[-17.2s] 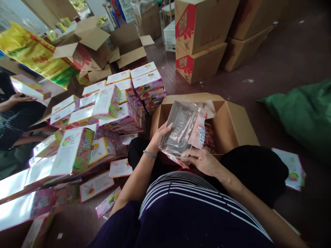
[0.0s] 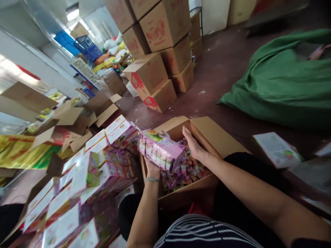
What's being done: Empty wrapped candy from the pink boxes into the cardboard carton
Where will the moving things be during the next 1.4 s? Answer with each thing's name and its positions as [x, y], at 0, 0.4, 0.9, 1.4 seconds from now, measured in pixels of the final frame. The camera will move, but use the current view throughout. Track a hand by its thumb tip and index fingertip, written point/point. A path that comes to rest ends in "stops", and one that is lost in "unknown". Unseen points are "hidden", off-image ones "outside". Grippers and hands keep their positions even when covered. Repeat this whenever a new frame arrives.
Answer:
bunch of purple-pink wrapped candies: [157, 156] [161, 151] [168, 151] [186, 172]
left hand: [145, 148]/[153, 141] [143, 150]/[154, 142] [136, 143]/[144, 139] [131, 153]/[146, 146]
right hand: [184, 128]/[178, 127] [172, 147]/[170, 138] [176, 133]/[176, 124] [175, 146]/[174, 130]

